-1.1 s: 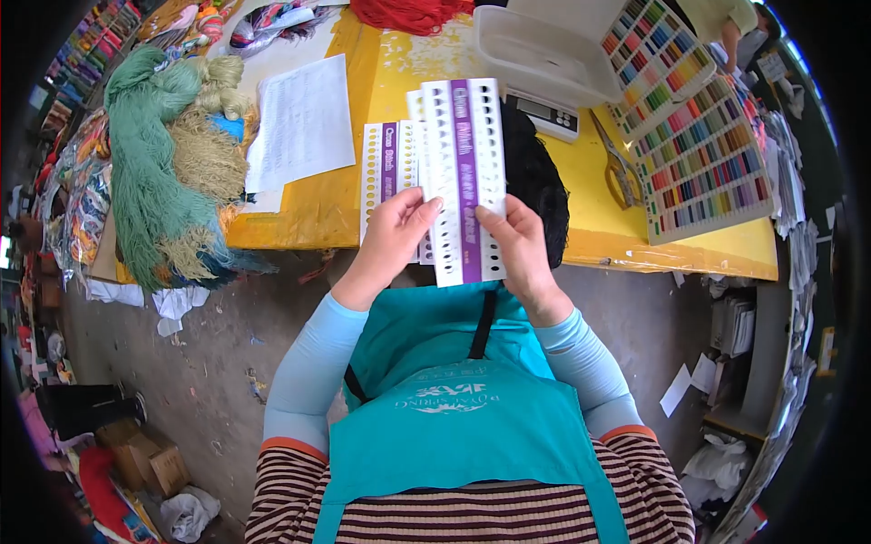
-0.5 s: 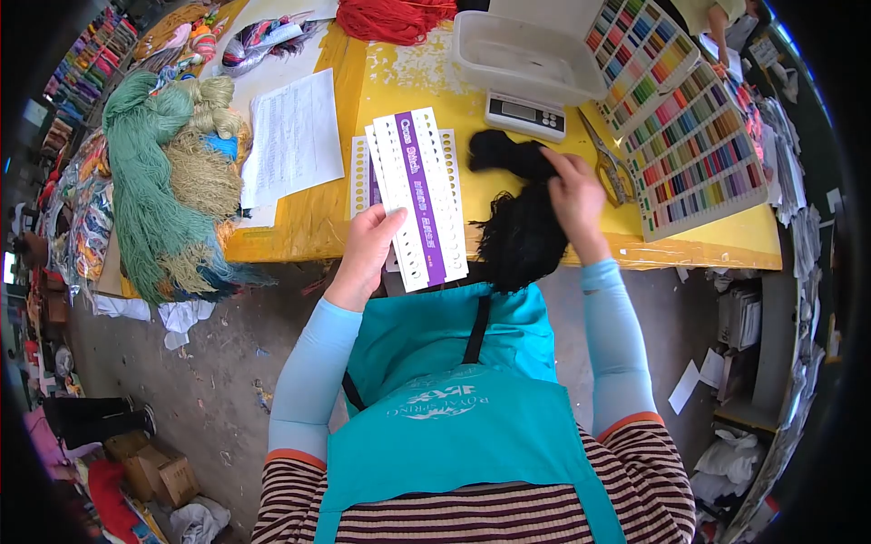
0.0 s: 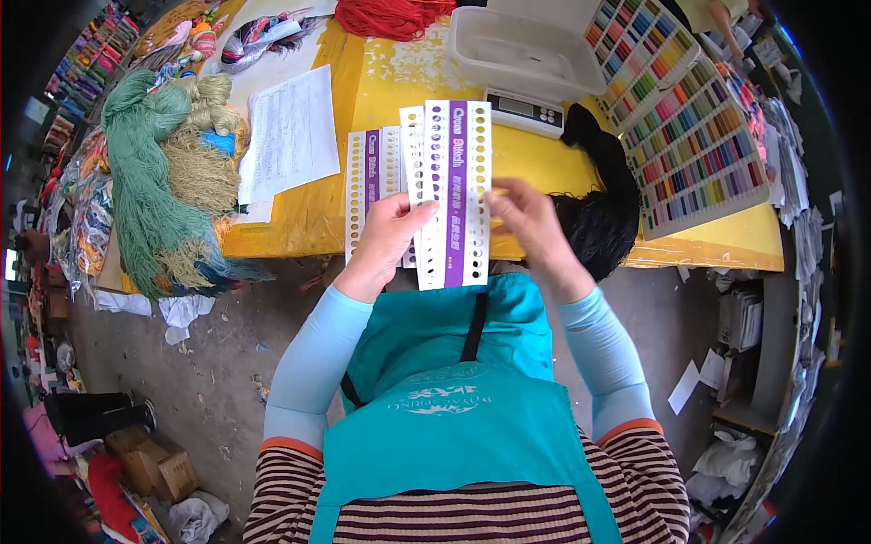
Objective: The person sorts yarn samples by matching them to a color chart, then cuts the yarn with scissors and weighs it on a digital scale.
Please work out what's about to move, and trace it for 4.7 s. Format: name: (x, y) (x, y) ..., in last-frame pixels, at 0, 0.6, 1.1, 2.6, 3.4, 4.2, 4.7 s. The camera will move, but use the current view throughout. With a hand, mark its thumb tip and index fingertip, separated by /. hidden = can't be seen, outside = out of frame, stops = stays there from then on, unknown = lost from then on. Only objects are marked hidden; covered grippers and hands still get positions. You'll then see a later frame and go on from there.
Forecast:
black yarn skein: (608, 197) (608, 197) (608, 197) (303, 335) (193, 344) (128, 380) (205, 347)
left hand: (434, 205)/(439, 205) (432, 231)/(435, 200) (434, 237)/(434, 204) (320, 357)/(355, 343) (211, 378)/(182, 345) (128, 393)/(126, 376) (186, 375)/(176, 332)
right hand: (497, 195)/(494, 186) (471, 198)/(467, 195) (485, 191)/(483, 203) (332, 326)/(292, 270) (236, 353)/(206, 351) (178, 400)/(159, 392) (218, 316)/(201, 312)

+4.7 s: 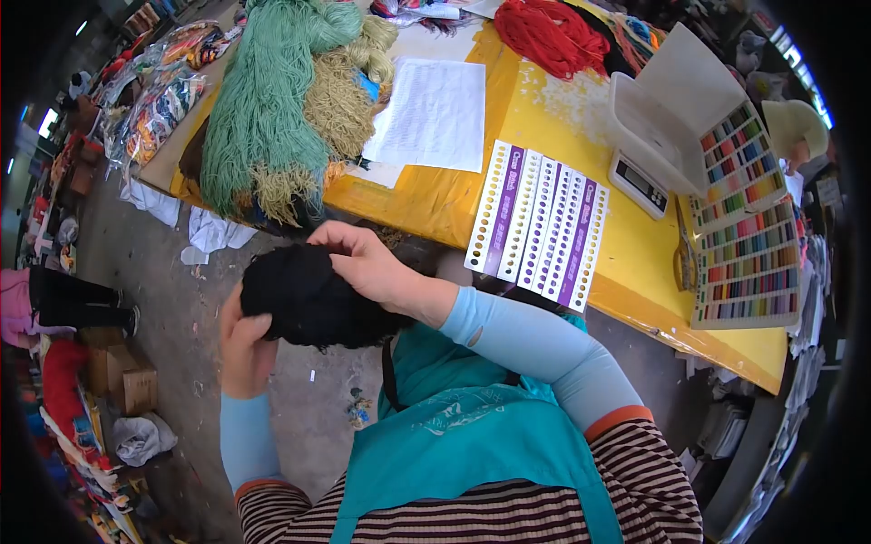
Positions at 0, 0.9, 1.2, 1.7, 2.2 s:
black yarn skein: (313, 296) (295, 264) (300, 280) (276, 227) (328, 367)
left hand: (264, 319)/(264, 263) (229, 252)/(236, 244) (289, 265)/(293, 257) (256, 349)/(303, 328) (244, 342)/(281, 255)
right hand: (324, 265)/(305, 253) (383, 282)/(384, 240) (301, 276)/(294, 251) (302, 158)/(300, 166) (481, 281)/(478, 226)

